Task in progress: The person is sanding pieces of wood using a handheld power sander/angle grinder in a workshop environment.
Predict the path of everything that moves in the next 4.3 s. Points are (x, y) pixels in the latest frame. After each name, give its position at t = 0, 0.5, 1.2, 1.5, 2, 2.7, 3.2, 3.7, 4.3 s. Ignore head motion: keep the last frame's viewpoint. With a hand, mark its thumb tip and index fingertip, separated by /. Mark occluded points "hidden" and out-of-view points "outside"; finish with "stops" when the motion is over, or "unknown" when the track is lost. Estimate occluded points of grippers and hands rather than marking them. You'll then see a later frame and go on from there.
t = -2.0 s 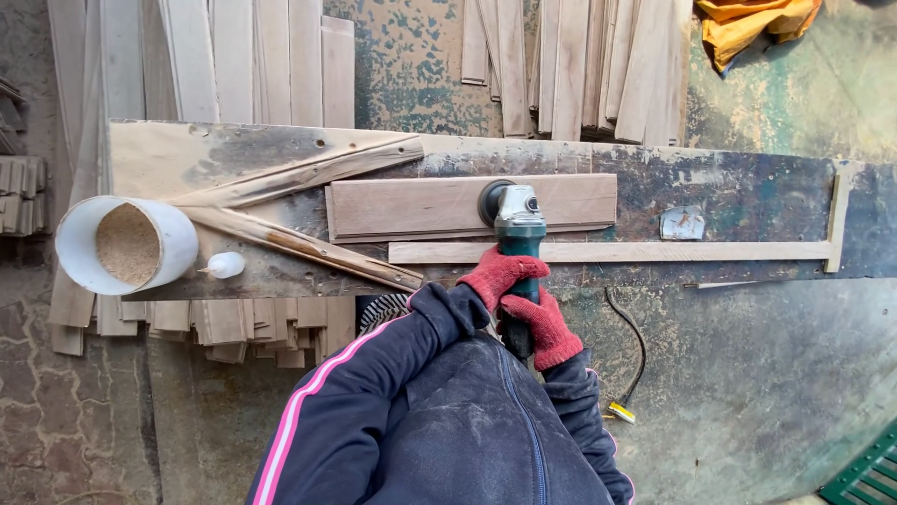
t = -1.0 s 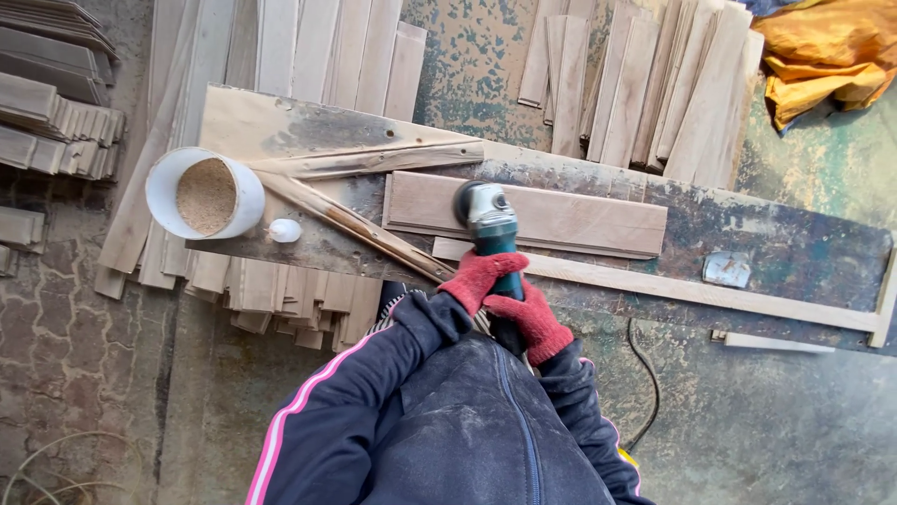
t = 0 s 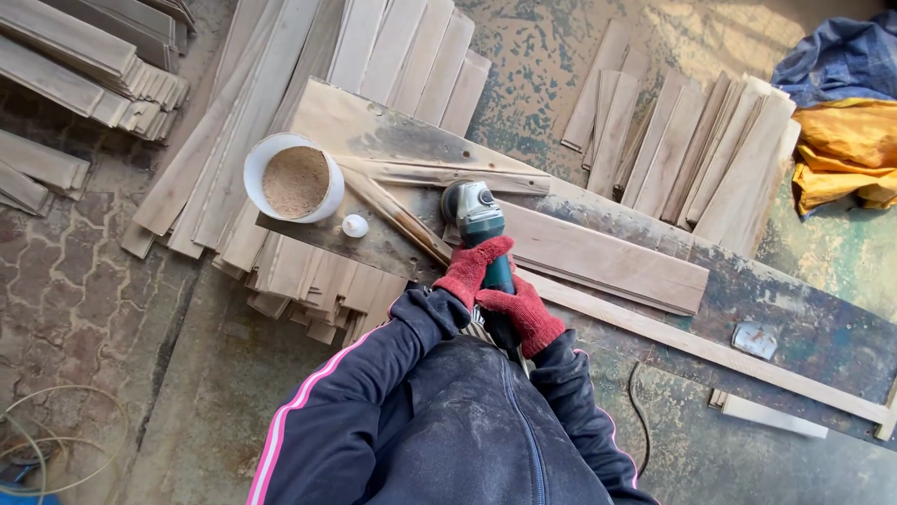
teal and silver angle grinder: (485, 243) (520, 245) (578, 259) (562, 258) (484, 253) (487, 256) (498, 251) (520, 259) (508, 247)
left hand: (521, 240)/(500, 241) (540, 241)/(525, 238) (596, 264)/(579, 258) (580, 265)/(564, 259) (510, 253)/(495, 250) (520, 260)/(503, 256) (521, 254)/(505, 252) (545, 265)/(529, 256) (529, 246)/(512, 241)
right hand: (473, 297)/(487, 290) (499, 288)/(510, 289) (546, 302)/(555, 303) (526, 306)/(536, 305) (466, 310)/(481, 304) (471, 314)/(485, 307) (479, 302)/(492, 299) (484, 312)/(499, 309) (477, 298)/(492, 295)

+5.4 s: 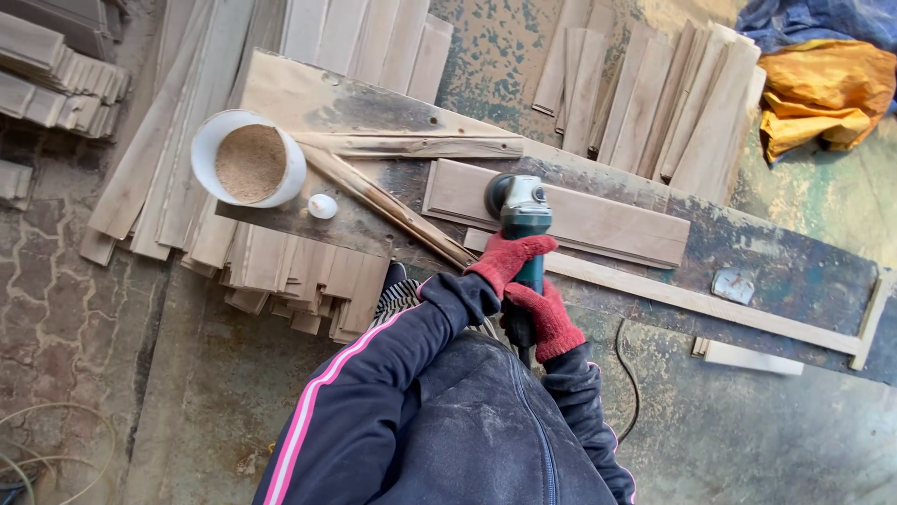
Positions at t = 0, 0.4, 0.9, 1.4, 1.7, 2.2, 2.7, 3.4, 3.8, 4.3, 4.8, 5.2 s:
teal and silver angle grinder: (524, 237) (474, 230) (500, 240) (501, 238) (476, 237) (529, 235) (481, 224) (558, 234) (554, 239) (472, 236) (571, 255) (573, 259)
left hand: (548, 242)/(531, 234) (494, 229)/(479, 226) (522, 245)/(504, 236) (528, 242)/(507, 236) (507, 237)/(486, 236) (556, 243)/(534, 234) (509, 222)/(488, 220) (580, 242)/(558, 232) (576, 246)/(556, 237) (503, 234)/(483, 236) (592, 267)/(568, 255) (592, 272)/(568, 259)
right hand: (498, 288)/(511, 285) (458, 287)/(473, 281) (475, 298)/(489, 291) (480, 295)/(493, 289) (466, 296)/(480, 287) (494, 285)/(506, 288) (467, 279)/(481, 275) (524, 279)/(532, 282) (520, 284)/(530, 286) (462, 294)/(478, 286) (535, 299)/(545, 303) (537, 303)/(546, 304)

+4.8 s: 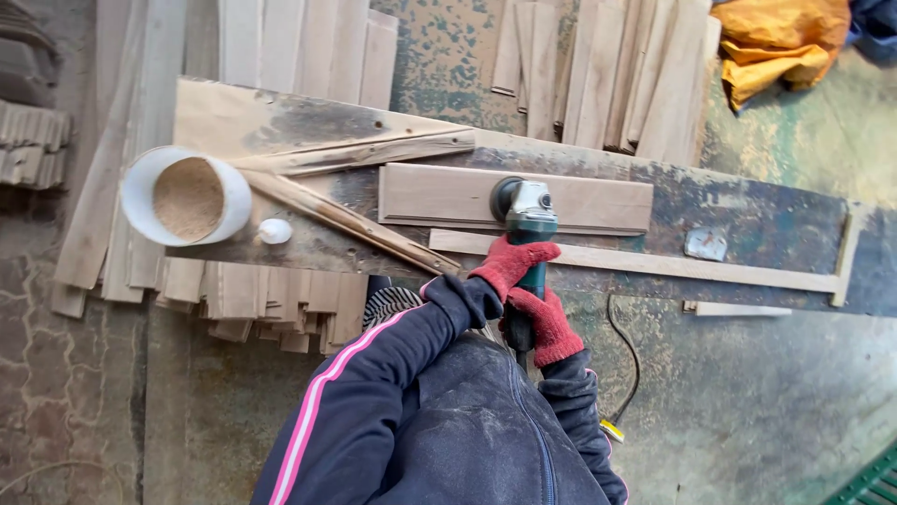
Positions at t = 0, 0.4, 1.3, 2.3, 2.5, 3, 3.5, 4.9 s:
teal and silver angle grinder: (530, 241) (533, 245) (524, 240) (479, 226) (514, 227) (455, 227) (422, 224) (450, 239)
left hand: (553, 251)/(531, 240) (555, 255)/(533, 244) (547, 247)/(528, 238) (503, 228)/(488, 221) (541, 230)/(524, 223) (479, 224)/(464, 221) (448, 219)/(434, 220) (476, 242)/(460, 235)
right hand: (497, 292)/(510, 294) (499, 296)/(511, 294) (491, 293)/(503, 293) (458, 284)/(473, 279) (480, 279)/(492, 280) (437, 286)/(453, 279) (415, 282)/(431, 276) (442, 295)/(457, 286)

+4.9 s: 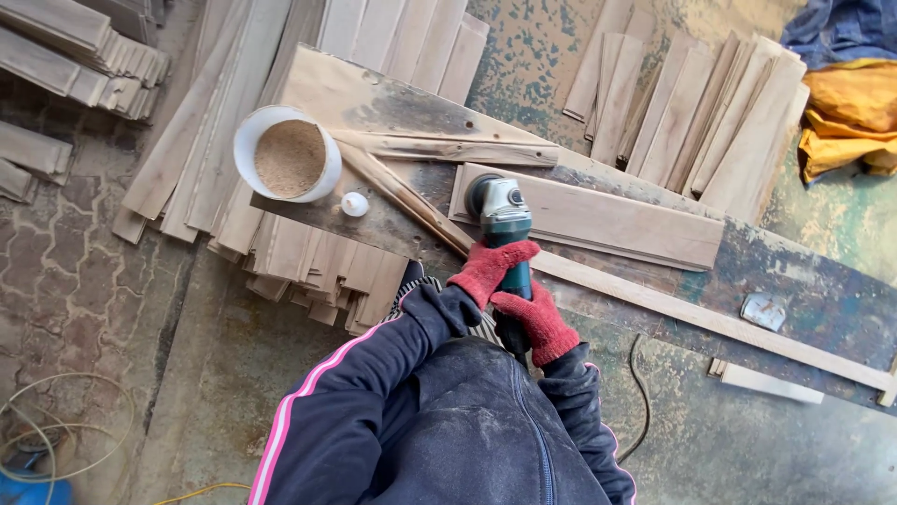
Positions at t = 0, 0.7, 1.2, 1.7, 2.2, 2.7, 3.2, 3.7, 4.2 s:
teal and silver angle grinder: (507, 241) (591, 256) (575, 260) (516, 253) (556, 238) (637, 253) (606, 245) (580, 247) (595, 253)
left hand: (533, 250)/(515, 240) (608, 266)/(590, 253) (598, 273)/(577, 258) (542, 264)/(523, 254) (577, 242)/(559, 234) (656, 262)/(630, 247) (628, 253)/(604, 241) (607, 256)/(583, 246) (618, 266)/(594, 254)
right hand: (492, 294)/(505, 289) (553, 297)/(561, 303) (534, 303)/(545, 307) (496, 305)/(509, 302) (532, 293)/(544, 290) (608, 297)/(612, 296) (577, 296)/(585, 293) (559, 298)/(568, 295) (562, 304)/(572, 302)

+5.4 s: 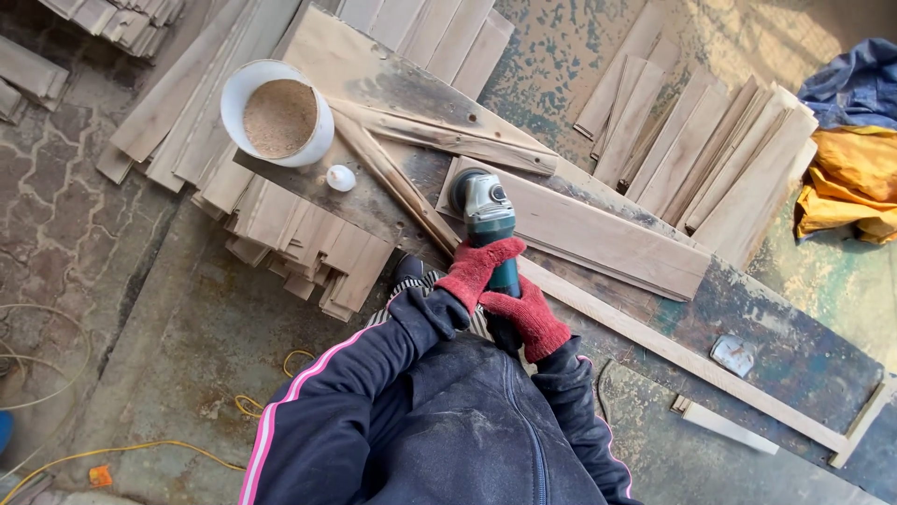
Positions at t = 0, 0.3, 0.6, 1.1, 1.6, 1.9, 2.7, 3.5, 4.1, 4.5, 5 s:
teal and silver angle grinder: (492, 238) (513, 248) (588, 277) (604, 288) (519, 236) (509, 234) (731, 431) (710, 494) (733, 491) (749, 459) (732, 423)
light grooved wooden plank: (572, 230) (572, 230) (572, 230) (572, 230) (572, 230) (572, 230) (572, 230) (623, 235) (772, 152) (612, 259) (572, 232)
left hand: (520, 244)/(501, 241) (544, 259)/(522, 251) (613, 293)/(588, 276) (623, 298)/(599, 283) (541, 243)/(513, 235) (548, 231)/(513, 228) (641, 323)/(653, 275) (615, 274)/(626, 206) (779, 153)/(745, 129) (589, 253)/(584, 251) (544, 235)/(540, 256)
right hand: (472, 302)/(489, 293) (491, 306)/(506, 299) (547, 327)/(557, 326) (566, 333)/(574, 335) (505, 289)/(517, 282) (498, 289)/(509, 278) (678, 447)/(682, 415) outside/(661, 466) outside/(676, 463) (688, 490)/(690, 441) (678, 462)/(679, 412)

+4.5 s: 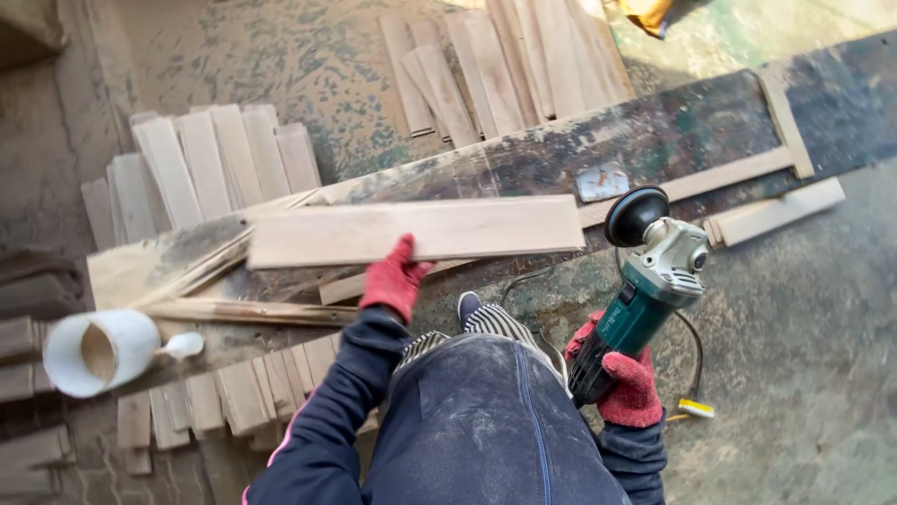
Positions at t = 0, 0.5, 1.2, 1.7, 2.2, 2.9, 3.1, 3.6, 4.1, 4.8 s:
teal and silver angle grinder: (646, 293) (601, 276) (606, 264) (617, 263) (532, 258) (384, 274) (395, 270) (391, 264) (378, 264) (358, 270)
left hand: (401, 241)/(406, 240) (386, 250)/(392, 268) (420, 235)/(390, 208) (413, 236)/(388, 207) (569, 278)/(558, 251) (401, 282)/(407, 272) (412, 278)/(416, 271) (409, 274)/(413, 265) (391, 271)/(399, 263) (375, 271)/(383, 265)
right hand: (608, 365)/(596, 317) (577, 348)/(564, 302) (592, 333)/(573, 296) (607, 333)/(584, 295) (534, 326)/(522, 281) (381, 345)/(406, 326) (386, 340)/(411, 323) (381, 331)/(407, 317) (373, 331)/(399, 312) (355, 338)/(381, 318)

